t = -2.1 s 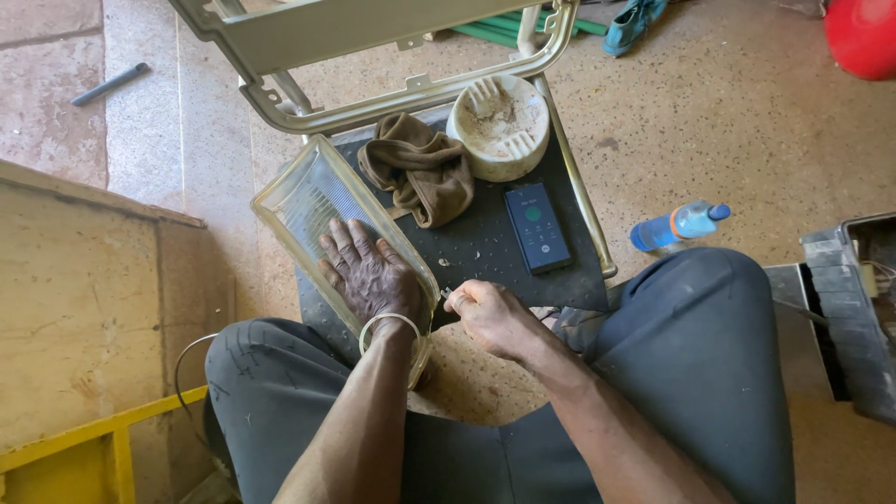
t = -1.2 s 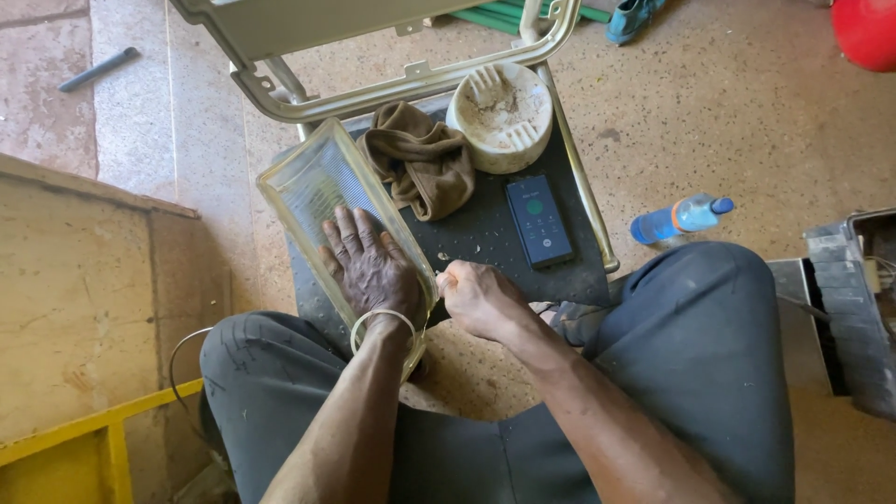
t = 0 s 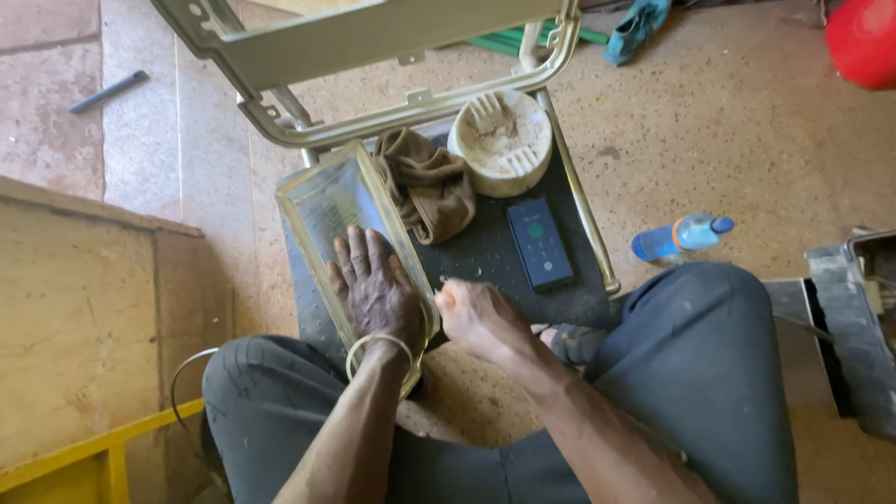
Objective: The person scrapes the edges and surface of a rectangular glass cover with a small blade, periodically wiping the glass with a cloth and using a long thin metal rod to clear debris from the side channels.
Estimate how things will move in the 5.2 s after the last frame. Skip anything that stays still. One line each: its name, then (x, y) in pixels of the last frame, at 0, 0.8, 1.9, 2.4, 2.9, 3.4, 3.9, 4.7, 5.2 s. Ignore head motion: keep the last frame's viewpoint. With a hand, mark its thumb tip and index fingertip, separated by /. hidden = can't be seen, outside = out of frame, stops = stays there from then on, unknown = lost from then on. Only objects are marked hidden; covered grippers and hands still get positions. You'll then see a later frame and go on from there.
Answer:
right hand: (441, 294)/(445, 314) (439, 291)/(438, 310) (418, 241)/(417, 257) (419, 247)/(415, 259) (392, 205)/(393, 215) (384, 202)/(388, 221) (449, 320)/(447, 332) (434, 290)/(440, 302) (437, 302)/(428, 295)

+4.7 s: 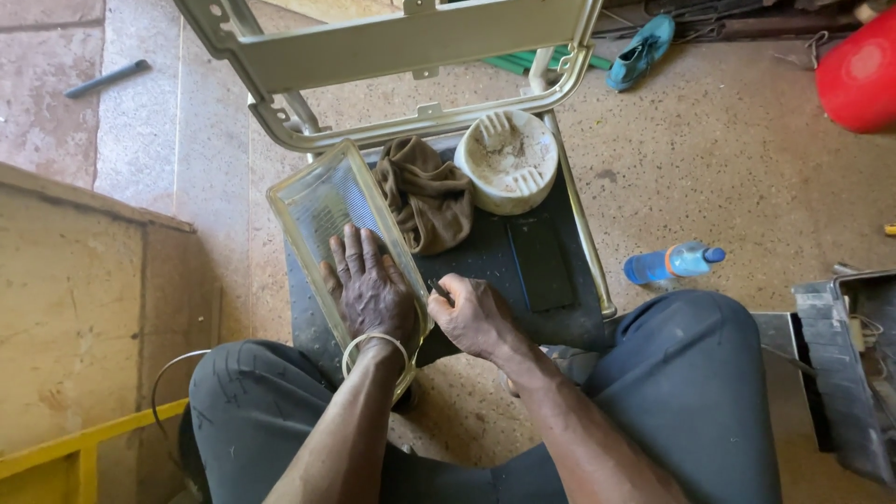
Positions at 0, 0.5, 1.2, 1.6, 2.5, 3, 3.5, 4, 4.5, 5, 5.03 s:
long thin metal blade: (440, 290) (444, 286) (442, 303) (441, 308) (590, 404) (573, 412) (575, 415) (580, 429) (444, 337) (439, 326) (439, 325)
right hand: (431, 292)/(436, 304) (435, 303)/(426, 296) (433, 313)/(433, 315) (448, 314)/(439, 320) (439, 312)/(435, 320) (436, 311)/(439, 321) (438, 319)/(438, 327) (436, 329)/(436, 339) (446, 355)/(438, 328) (451, 341)/(442, 325) (451, 341)/(442, 320)

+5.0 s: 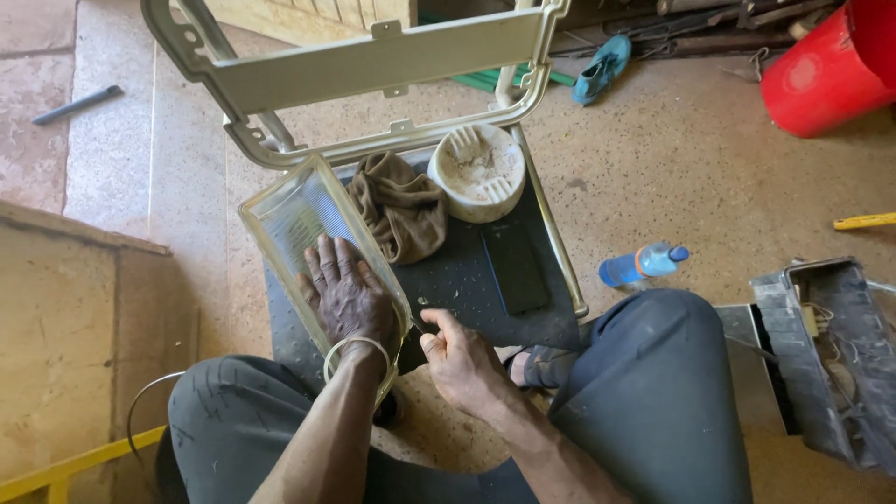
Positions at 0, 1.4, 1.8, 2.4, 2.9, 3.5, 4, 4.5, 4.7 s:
rectangular clear glass cover: (326, 269) (328, 266) (320, 264) (326, 266) (324, 263) (315, 260) (312, 251) (321, 266) (321, 273)
long thin metal blade: (419, 325) (479, 430) (482, 436) (503, 472) (500, 468) hidden hidden hidden hidden
right hand: (430, 339)/(421, 321) (423, 325)/(412, 318) (421, 324)/(408, 319) (421, 331)/(409, 321) (418, 322)/(407, 315) (415, 310)/(400, 303) (401, 289)/(388, 285) (407, 313)/(387, 292) (409, 316)/(389, 297)

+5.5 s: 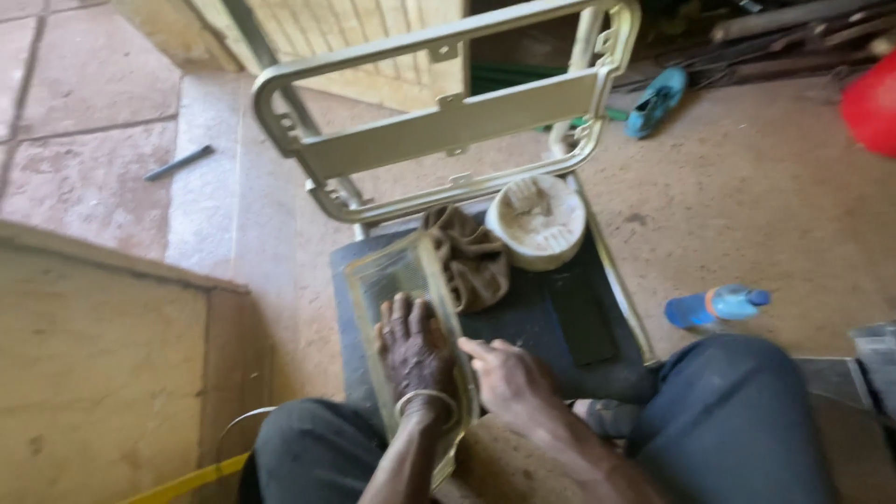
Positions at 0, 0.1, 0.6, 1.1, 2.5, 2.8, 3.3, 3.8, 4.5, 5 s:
right hand: (473, 362)/(457, 340) (475, 353)/(455, 337) (463, 322)/(447, 314) (472, 323)/(451, 312) (479, 346)/(471, 340) (477, 343)/(468, 334) (474, 339)/(463, 335) (464, 318)/(454, 319) (451, 285)/(444, 280) (448, 275)/(445, 277)

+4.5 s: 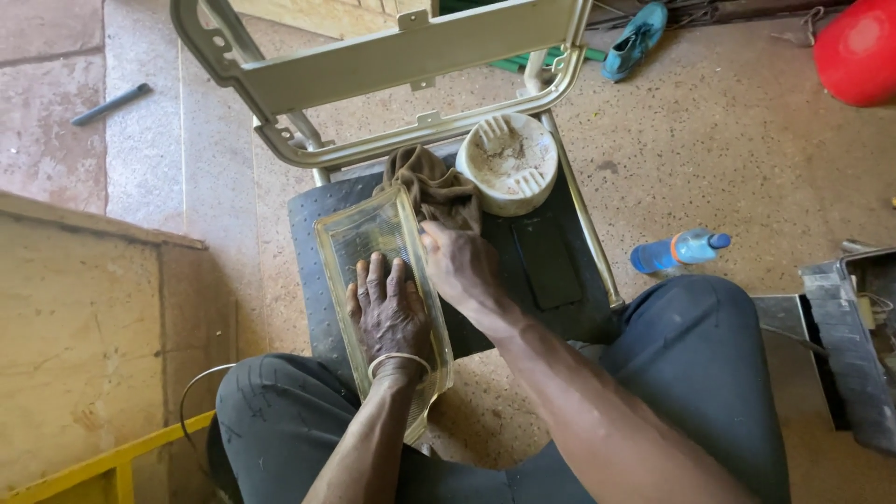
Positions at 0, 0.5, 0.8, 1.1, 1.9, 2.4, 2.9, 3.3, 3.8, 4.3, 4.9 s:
rectangular clear glass cover: (382, 302) (381, 312) (381, 299) (380, 300) (381, 297) (377, 299) (381, 302) (374, 303) (374, 314) (373, 301) (365, 282)
long thin metal blade: hidden hidden hidden hidden hidden hidden (421, 244) (542, 318) (531, 374) (534, 361) (539, 343)
left hand: (412, 288)/(399, 264) (412, 290)/(401, 266) (410, 285)/(398, 261) (410, 285)/(398, 260) (410, 283)/(399, 259) (408, 286)/(397, 261) (407, 283)/(396, 259) (405, 291)/(393, 265) (400, 295)/(391, 267) (397, 286)/(391, 259) (405, 331)/(407, 312)
right hand: (425, 241)/(417, 236) (422, 231)/(418, 233) (408, 208)/(407, 208) (431, 265)/(423, 261) (430, 262)/(426, 264) (428, 259)/(422, 257) (422, 246)/(419, 244) (426, 269)/(424, 273) (489, 264)/(471, 257) (488, 424)/(479, 396) (528, 312)/(506, 306)

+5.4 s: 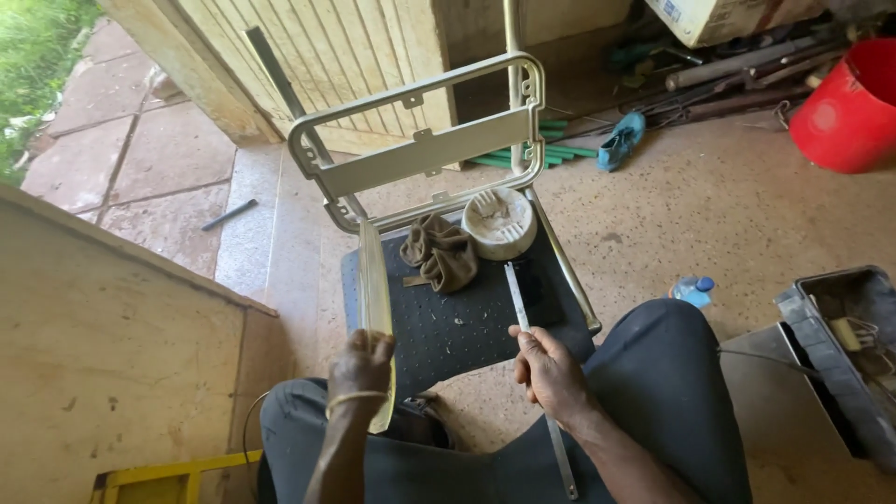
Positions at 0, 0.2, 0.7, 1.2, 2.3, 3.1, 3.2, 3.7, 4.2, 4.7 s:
rectangular clear glass cover: (375, 319) (364, 315) (347, 352) (371, 423) (369, 442) (395, 449) (399, 450) stops
long thin metal blade: (540, 378) (544, 378) (547, 366) (533, 321) (558, 290) (527, 301) (521, 308) (499, 314) (493, 307) (479, 308)
left hand: (391, 339)/(390, 350) (375, 319)/(372, 327) (341, 364)/(341, 364) (364, 457)/(356, 459) (372, 482)/(342, 491) (436, 499)/outside (444, 501)/outside (453, 494)/outside (455, 492)/outside (451, 487)/outside
right hand: (525, 335)/(509, 329) (529, 337)/(515, 327) (532, 331)/(513, 332) (535, 307)/(512, 304) (507, 329)/(514, 319) (498, 337)/(495, 334) (493, 340)/(488, 339) (484, 341)/(478, 342) (483, 348)/(482, 336) (472, 363)/(469, 348)

